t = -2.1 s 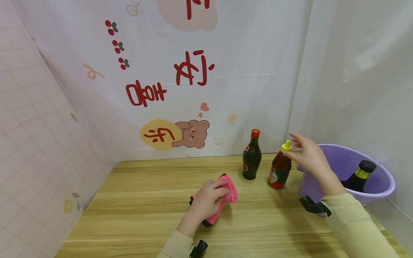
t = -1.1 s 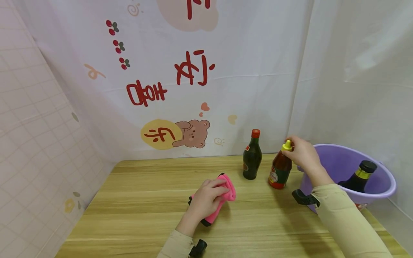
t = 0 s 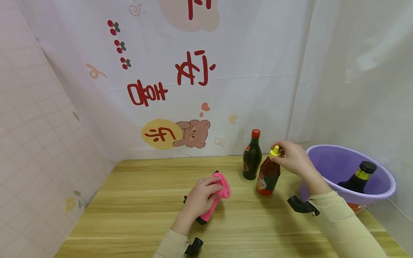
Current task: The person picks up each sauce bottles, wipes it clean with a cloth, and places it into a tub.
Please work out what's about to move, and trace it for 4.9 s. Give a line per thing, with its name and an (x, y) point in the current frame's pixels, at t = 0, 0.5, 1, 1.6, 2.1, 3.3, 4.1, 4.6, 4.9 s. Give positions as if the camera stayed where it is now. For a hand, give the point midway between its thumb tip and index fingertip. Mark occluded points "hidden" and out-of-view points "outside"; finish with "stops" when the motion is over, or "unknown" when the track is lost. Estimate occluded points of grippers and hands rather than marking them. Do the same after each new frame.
red sauce bottle with yellow cap: (269, 174) (247, 176) (232, 178) (225, 179) stops
pink cloth with black edge: (214, 200) (210, 197) (206, 195) (200, 193) (199, 192) (209, 181) (208, 187) (205, 193) (205, 197)
left hand: (223, 193) (219, 189) (214, 187) (207, 185) (206, 183) (218, 174) (216, 180) (214, 187) (213, 191)
right hand: (273, 155) (250, 157) (231, 160) (223, 161) (224, 159) stops

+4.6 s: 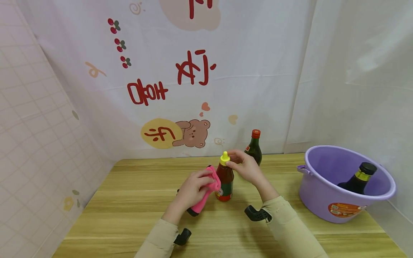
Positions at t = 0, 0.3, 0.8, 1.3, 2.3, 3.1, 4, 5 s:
pink cloth with black edge: (205, 193) (205, 197) (204, 201) (203, 203) (201, 179) (208, 184) (205, 192) (204, 203)
left hand: (213, 187) (213, 192) (213, 196) (214, 202) (210, 172) (216, 178) (214, 187) (214, 198)

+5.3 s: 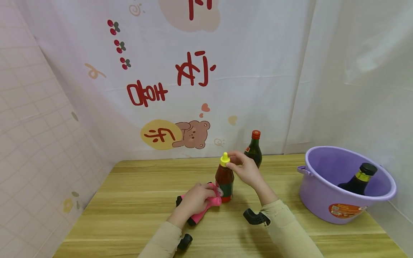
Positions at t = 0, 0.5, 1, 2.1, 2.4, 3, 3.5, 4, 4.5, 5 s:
pink cloth with black edge: (204, 205) (203, 205) (201, 205) (202, 180) (207, 181) (207, 184) (205, 190) (203, 194) (202, 199) (202, 202)
left hand: (215, 202) (216, 205) (215, 205) (211, 173) (216, 173) (215, 179) (214, 186) (213, 189) (211, 194) (212, 199)

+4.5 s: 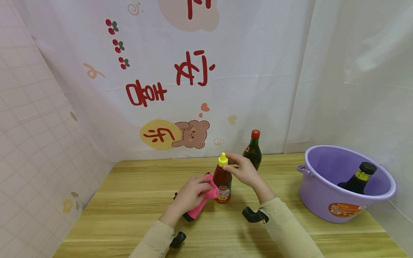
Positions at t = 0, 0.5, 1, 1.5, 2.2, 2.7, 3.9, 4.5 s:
pink cloth with black edge: (202, 199) (202, 202) (202, 205) (200, 204) (198, 183) (206, 182) (205, 190) (204, 194)
left hand: (211, 193) (212, 198) (214, 203) (210, 202) (208, 177) (214, 175) (214, 185) (212, 190)

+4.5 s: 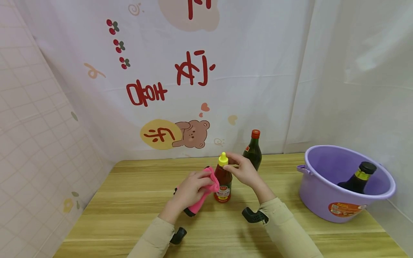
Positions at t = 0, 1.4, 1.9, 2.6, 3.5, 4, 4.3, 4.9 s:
pink cloth with black edge: (204, 193) (202, 203) (201, 204) (196, 198) (200, 180) (206, 180) (207, 181) (205, 188)
left hand: (212, 189) (212, 202) (212, 202) (204, 194) (208, 173) (215, 174) (215, 175) (214, 184)

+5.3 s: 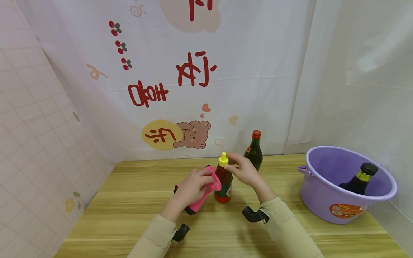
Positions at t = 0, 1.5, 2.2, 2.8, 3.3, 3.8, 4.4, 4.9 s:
pink cloth with black edge: (205, 192) (203, 203) (196, 194) (203, 179) (208, 181) (207, 184) (206, 189) (206, 191)
left hand: (214, 188) (214, 203) (205, 190) (210, 173) (216, 176) (216, 178) (214, 184) (213, 187)

